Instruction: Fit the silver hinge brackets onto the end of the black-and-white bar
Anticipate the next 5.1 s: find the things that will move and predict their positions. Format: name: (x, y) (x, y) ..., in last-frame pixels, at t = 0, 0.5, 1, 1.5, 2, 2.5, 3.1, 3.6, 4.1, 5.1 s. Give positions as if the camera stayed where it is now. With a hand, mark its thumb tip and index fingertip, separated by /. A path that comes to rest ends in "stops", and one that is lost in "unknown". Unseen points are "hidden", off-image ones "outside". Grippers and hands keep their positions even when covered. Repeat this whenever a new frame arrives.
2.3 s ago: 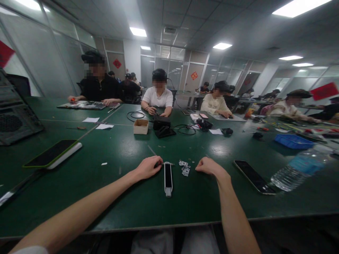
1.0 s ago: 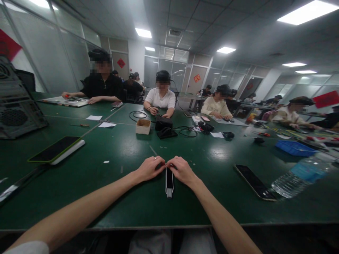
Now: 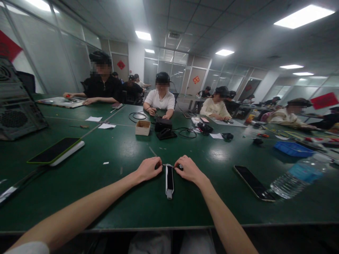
silver hinge bracket: (183, 166) (183, 166) (183, 166) (183, 166) (185, 166) (193, 165) (200, 164) hidden hidden hidden
right hand: (176, 168)/(175, 169) (176, 168)/(175, 169) (176, 168)/(175, 169) (182, 163)/(181, 161) (182, 166)/(185, 166) (190, 159)/(192, 160) (199, 161)/(202, 163) (187, 165)/(186, 166) (184, 167)/(186, 166) (179, 162)/(176, 162)

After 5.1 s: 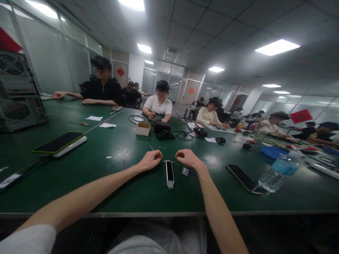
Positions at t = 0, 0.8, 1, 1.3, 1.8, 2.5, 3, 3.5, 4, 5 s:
left hand: (160, 159)/(162, 159) (161, 160)/(163, 161) (161, 161)/(163, 161) (162, 162)/(163, 161) (163, 161)/(164, 162) (161, 167)/(161, 166) (161, 167)/(161, 166) (161, 166)/(161, 165) (162, 161)/(162, 162) (161, 161)/(162, 162)
right hand: (178, 158)/(176, 159) (176, 164)/(174, 165) (176, 165)/(175, 166) (176, 165)/(175, 166) (177, 164)/(174, 165) (177, 165)/(175, 166) (177, 165)/(175, 166) (176, 165)/(174, 166) stops

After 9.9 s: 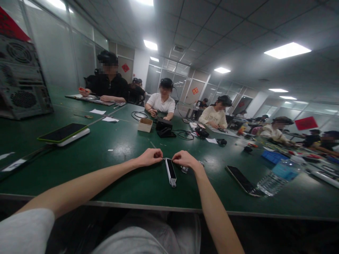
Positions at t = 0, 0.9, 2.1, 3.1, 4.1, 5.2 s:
black-and-white bar: (171, 171) (170, 171) (171, 172) (163, 169) (167, 169) (168, 169)
right hand: (175, 161)/(172, 162) (174, 161)/(172, 163) (173, 162)/(172, 163) (182, 153)/(182, 154) (180, 158)/(179, 159) (178, 160)/(179, 161)

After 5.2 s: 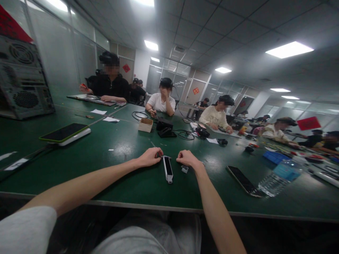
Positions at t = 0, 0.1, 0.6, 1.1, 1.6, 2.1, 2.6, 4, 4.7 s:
left hand: (160, 158)/(162, 156) (160, 158)/(162, 156) (162, 158)/(163, 156) (164, 157)/(163, 156) (164, 157)/(163, 157) (161, 158)/(161, 158) (162, 162)/(160, 163) (160, 155)/(161, 156) (159, 156)/(162, 157)
right hand: (179, 160)/(179, 161) (178, 159)/(178, 160) (168, 156)/(166, 156) (165, 156)/(164, 157) (165, 156)/(165, 156) (166, 156)/(166, 157) (166, 159)/(167, 158) (173, 158)/(169, 159) (172, 158)/(169, 158)

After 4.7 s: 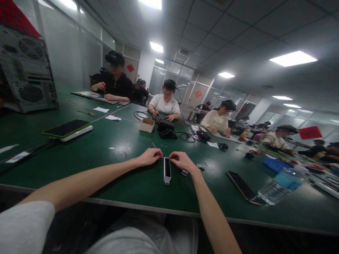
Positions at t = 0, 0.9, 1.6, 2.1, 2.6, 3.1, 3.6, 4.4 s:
right hand: (172, 160)/(169, 160) (172, 160)/(169, 160) (172, 160)/(169, 160) (172, 162)/(169, 161) (173, 162)/(169, 159) (179, 159)/(177, 158) (174, 161)/(173, 162) (176, 161)/(174, 162)

